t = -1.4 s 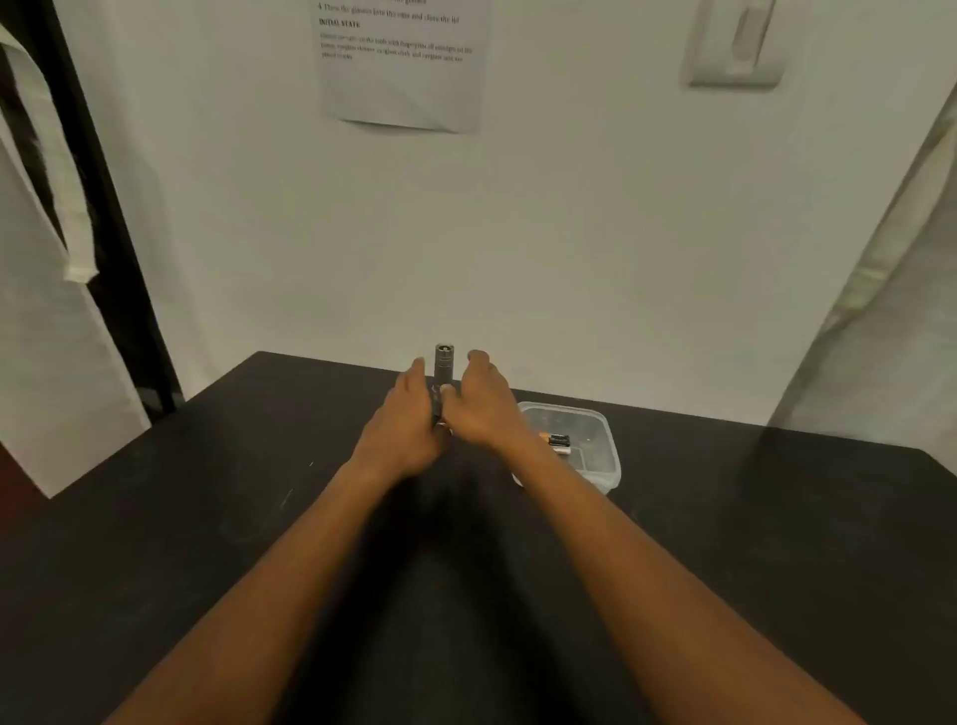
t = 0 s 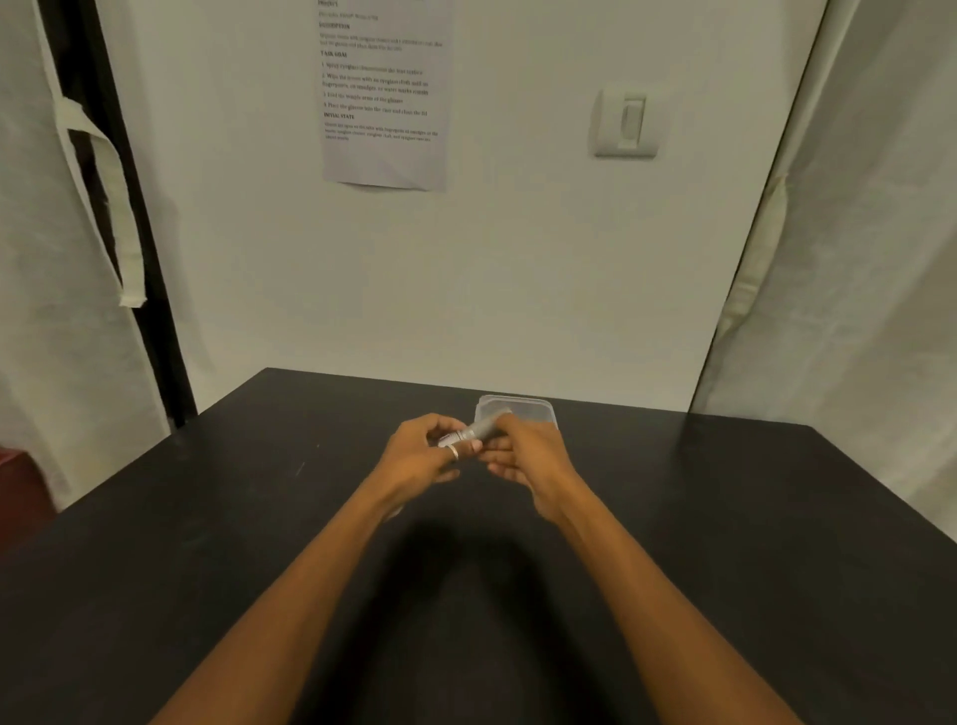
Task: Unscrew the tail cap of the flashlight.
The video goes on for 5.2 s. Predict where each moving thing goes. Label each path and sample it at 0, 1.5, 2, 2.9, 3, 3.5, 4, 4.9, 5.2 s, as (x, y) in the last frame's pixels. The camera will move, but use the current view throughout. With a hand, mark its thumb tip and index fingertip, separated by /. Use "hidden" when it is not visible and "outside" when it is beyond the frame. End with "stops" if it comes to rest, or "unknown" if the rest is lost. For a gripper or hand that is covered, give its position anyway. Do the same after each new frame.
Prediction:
silver flashlight body: (468, 435) (481, 462) stops
silver flashlight tail cap: (501, 417) (522, 462) stops
left hand: (479, 444)/(469, 429) (475, 451)/(473, 454) stops
right hand: (498, 422)/(485, 428) (519, 467)/(514, 450) (522, 463)/(515, 456) (528, 454)/(517, 464) (527, 456)/(516, 470) (527, 454)/(517, 464) (528, 454)/(520, 464) (521, 465)/(519, 454) (522, 461)/(515, 461)

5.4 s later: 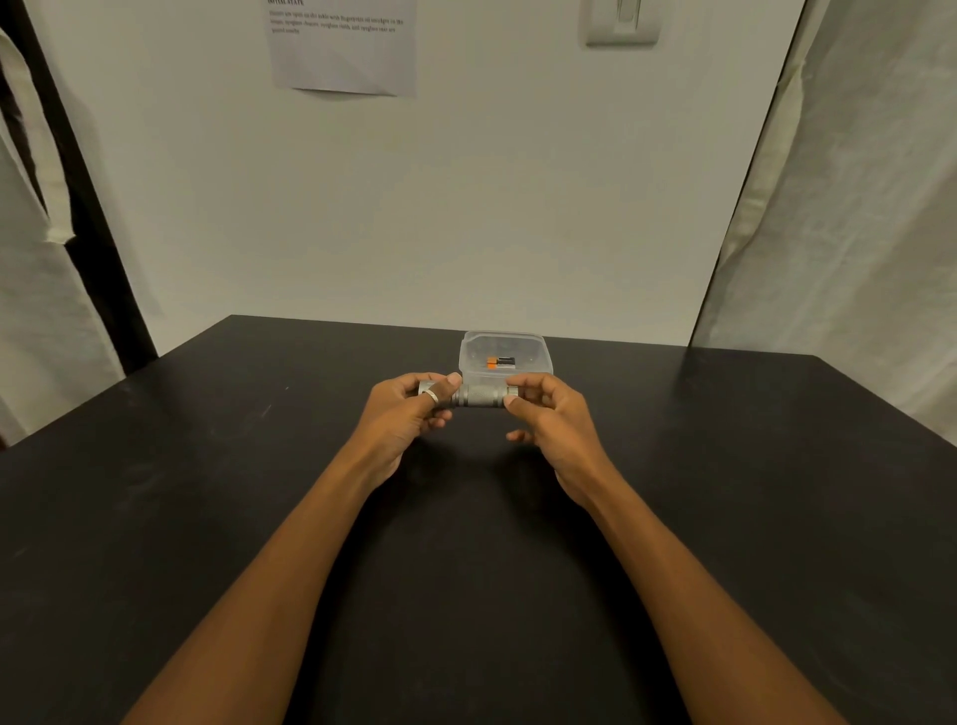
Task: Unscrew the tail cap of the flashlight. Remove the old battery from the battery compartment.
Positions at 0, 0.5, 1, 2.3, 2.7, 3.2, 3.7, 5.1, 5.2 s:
silver flashlight body: (465, 395) (465, 395) (464, 395) (464, 395) (463, 395) (461, 391) (461, 392) (461, 371) (458, 369)
silver flashlight tail cap: (513, 395) (514, 395) (513, 395) (512, 396) (515, 397) (564, 399) (566, 428) hidden hidden
left hand: (455, 376)/(453, 383) (456, 377)/(454, 384) (455, 375)/(455, 383) (455, 376)/(454, 385) (455, 376)/(454, 383) (453, 373)/(452, 382) (452, 373)/(451, 382) (452, 353)/(438, 346) (448, 351)/(437, 343)
right hand: (510, 395)/(508, 382) (510, 392)/(507, 386) (514, 386)/(507, 390) (512, 392)/(505, 392) (503, 405)/(506, 385) (554, 410)/(553, 388) (559, 436)/(564, 426) (504, 405)/(498, 397) (506, 404)/(500, 394)

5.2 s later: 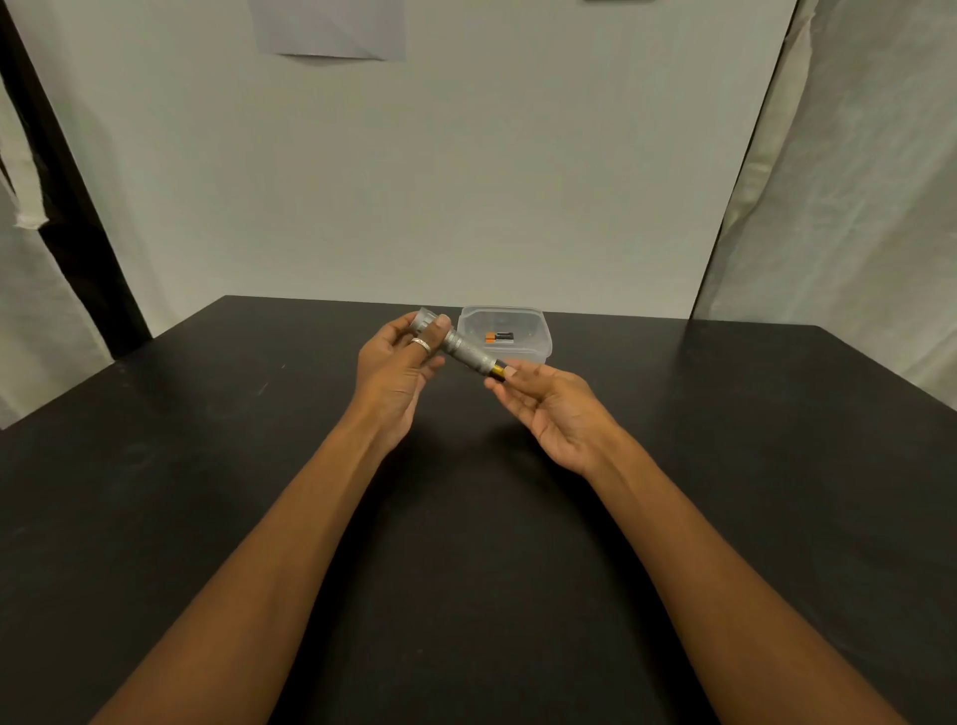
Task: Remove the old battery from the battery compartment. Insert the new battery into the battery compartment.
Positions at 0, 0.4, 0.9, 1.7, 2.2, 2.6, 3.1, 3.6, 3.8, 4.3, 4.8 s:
silver flashlight body: (455, 342) (480, 360) (463, 367) (455, 363) stops
black battery holder: (499, 369) (528, 347) (543, 328) (540, 340) (525, 364) (508, 363) (511, 364) (507, 361) (509, 364) (519, 367) (520, 369)
yellow and white battery: (498, 369) (528, 350) (546, 331) (542, 343) (525, 366) (511, 360) (516, 364) (512, 360) (514, 361) (581, 358) (585, 410)
left hand: (444, 324)/(432, 317) (484, 377)/(471, 350) (477, 385)/(463, 362) (518, 325)/(511, 327) (515, 366)/(535, 369) (497, 367)/(513, 366) (501, 368)/(523, 370) (499, 367)/(519, 369) (505, 368)/(521, 368) (507, 368)/(521, 375) (508, 369)/(524, 377)
right hand: (503, 377)/(497, 367) (536, 344)/(529, 341) (565, 320)/(556, 316) (554, 324)/(548, 326) (531, 343)/(534, 343) (504, 386)/(516, 348) (502, 392)/(521, 351) (502, 385)/(518, 345) (516, 361)/(523, 347) (579, 353)/(586, 343) (587, 403)/(582, 405)

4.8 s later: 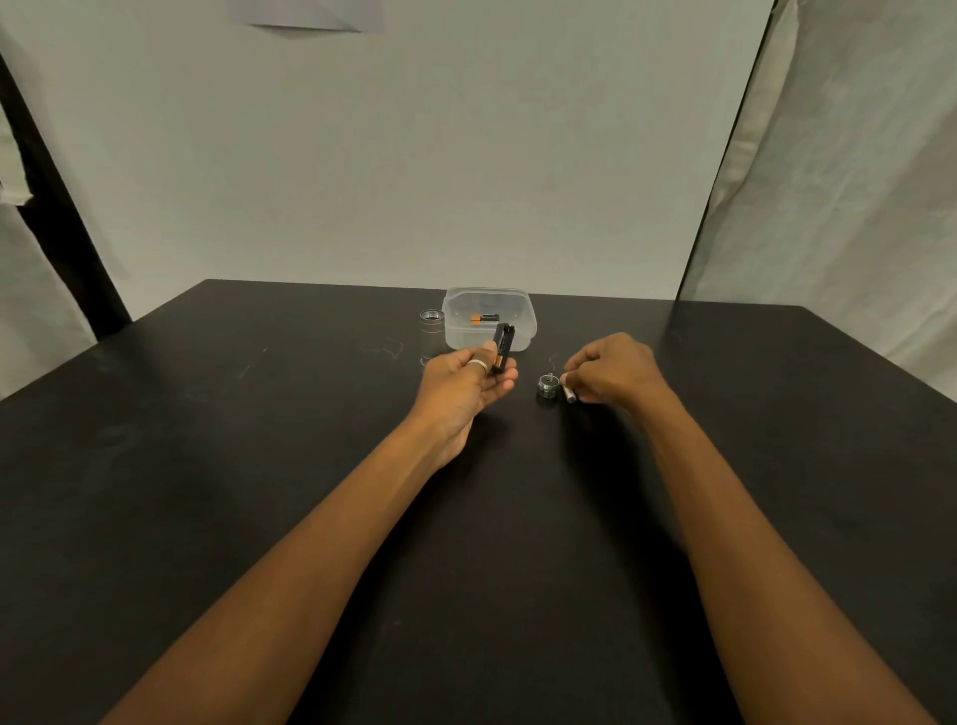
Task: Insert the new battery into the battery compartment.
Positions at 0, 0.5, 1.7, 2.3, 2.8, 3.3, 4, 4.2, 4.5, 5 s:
black and copper battery: (498, 350) (500, 349) (501, 349) (501, 353) (503, 346) (513, 338) (576, 387) stops
right hand: (571, 382)/(565, 384) (559, 334)/(551, 338) (496, 364)/(504, 311) (495, 364)/(499, 341) (507, 355)/(498, 340) (524, 345)/(519, 335) (586, 381)/(594, 386) (588, 379)/(589, 392) (584, 373)/(585, 389) (555, 343)/(559, 353)

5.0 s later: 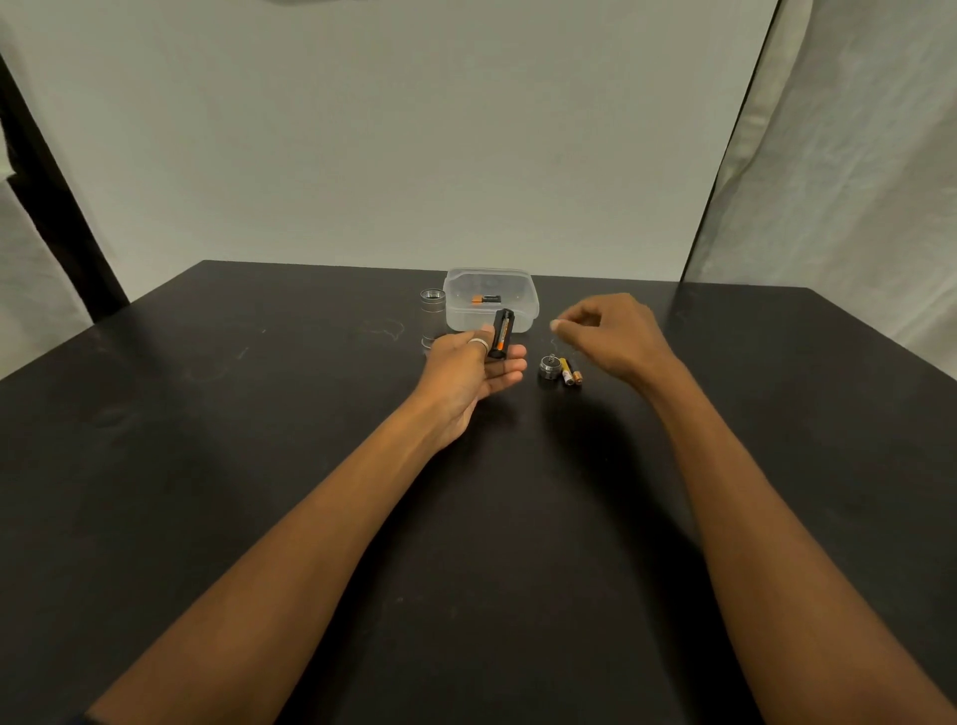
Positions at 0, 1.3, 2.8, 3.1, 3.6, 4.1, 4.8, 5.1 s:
orange and silver battery: (502, 335) (507, 334) (505, 331) (513, 327) (526, 329) (593, 342) (585, 371) (583, 373)
left hand: (486, 334)/(508, 337) (491, 328)/(517, 336) (483, 329)/(511, 336) (488, 329)/(514, 337) (500, 335)/(513, 335) stops
right hand: (558, 324)/(562, 334) (508, 338)/(511, 301) (511, 333)/(510, 322) (514, 328)/(514, 314) (520, 323)/(519, 321) (601, 344)/(616, 359) (598, 361)/(601, 374) (596, 354)/(597, 371)

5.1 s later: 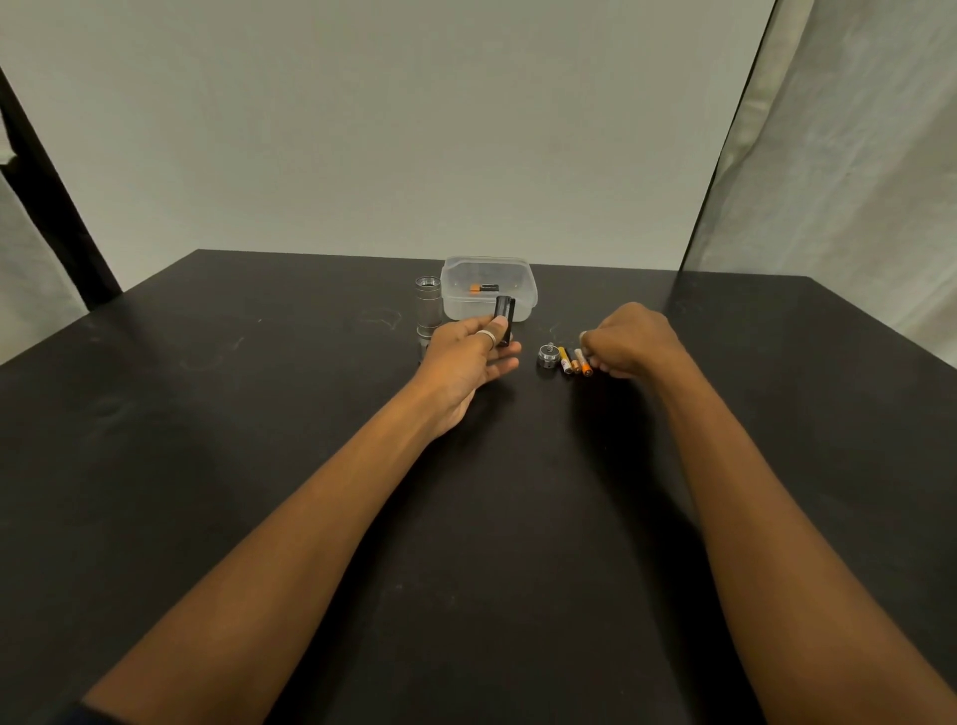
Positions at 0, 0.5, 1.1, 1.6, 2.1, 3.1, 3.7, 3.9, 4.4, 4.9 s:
black battery holder: (504, 320) (497, 320) (486, 316) (486, 314) (490, 309) (490, 304) (496, 308) (500, 312) (492, 316) (491, 318)
orange and grey battery: (484, 292) (484, 292) (484, 292) (474, 258) (497, 274) (491, 301) (496, 308) (494, 312) (483, 316) (479, 310)
left hand: (500, 323)/(511, 325) (489, 320)/(508, 323) (473, 316)/(498, 318) (475, 316)/(500, 315) (490, 311)/(500, 309) (484, 318)/(503, 304) (489, 316)/(507, 307) (494, 314)/(512, 313) (482, 319)/(505, 314) (482, 323)/(503, 320)
right hand: (595, 343)/(596, 360) (566, 304)/(564, 327) (497, 277)/(478, 281) (485, 260)/(464, 255) (506, 268)/(510, 257) (489, 318)/(493, 291) (490, 302)/(487, 299) (492, 295)/(496, 300) (509, 257)/(493, 260) (489, 285)/(481, 286)

